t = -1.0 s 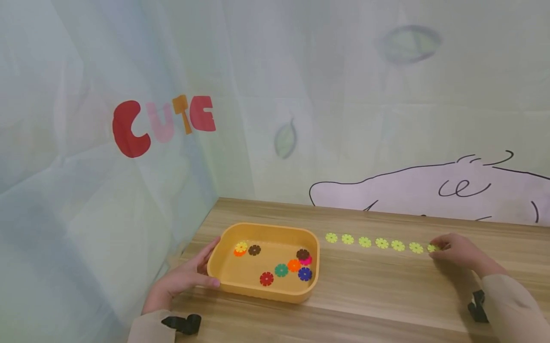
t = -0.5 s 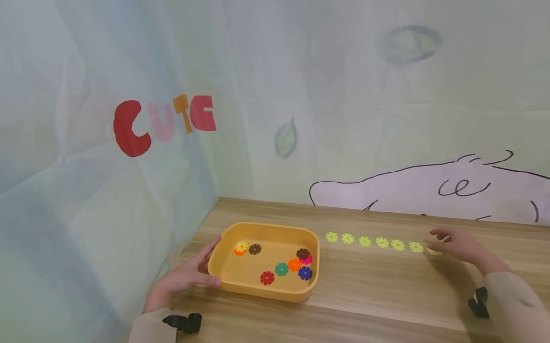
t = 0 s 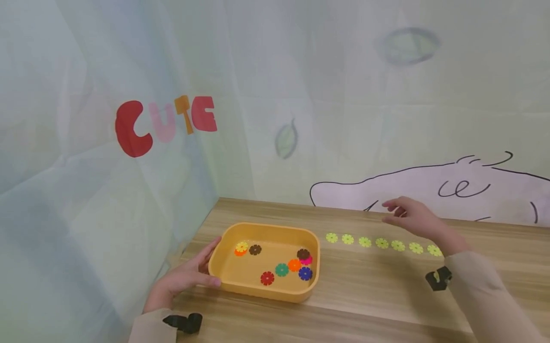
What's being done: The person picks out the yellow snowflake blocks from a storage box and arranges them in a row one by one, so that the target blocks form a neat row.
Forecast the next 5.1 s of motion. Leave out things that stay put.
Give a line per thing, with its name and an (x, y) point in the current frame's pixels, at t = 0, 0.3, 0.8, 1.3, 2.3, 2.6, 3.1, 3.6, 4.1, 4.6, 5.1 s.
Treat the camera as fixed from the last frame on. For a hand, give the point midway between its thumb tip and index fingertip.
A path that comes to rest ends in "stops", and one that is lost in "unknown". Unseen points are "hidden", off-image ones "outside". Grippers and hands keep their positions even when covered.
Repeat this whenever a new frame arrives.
right hand: (370, 213) (339, 204) (300, 200) (265, 200) (233, 223) (228, 231) (228, 243) (229, 246) (230, 249) (230, 251) (227, 247)

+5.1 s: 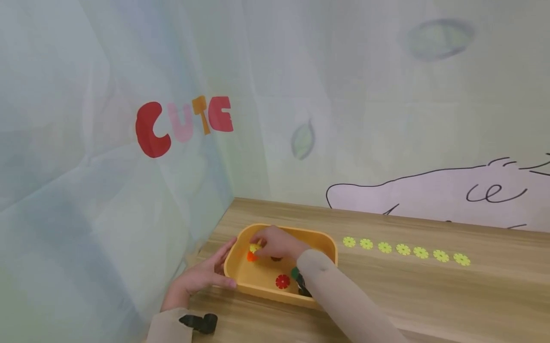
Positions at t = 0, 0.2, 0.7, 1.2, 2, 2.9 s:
yellow snowflake block: (254, 248) (252, 244) (249, 231) (275, 215) (374, 216) (467, 237)
right hand: (243, 248) (240, 244) (237, 231) (263, 216) (359, 217) (445, 237)

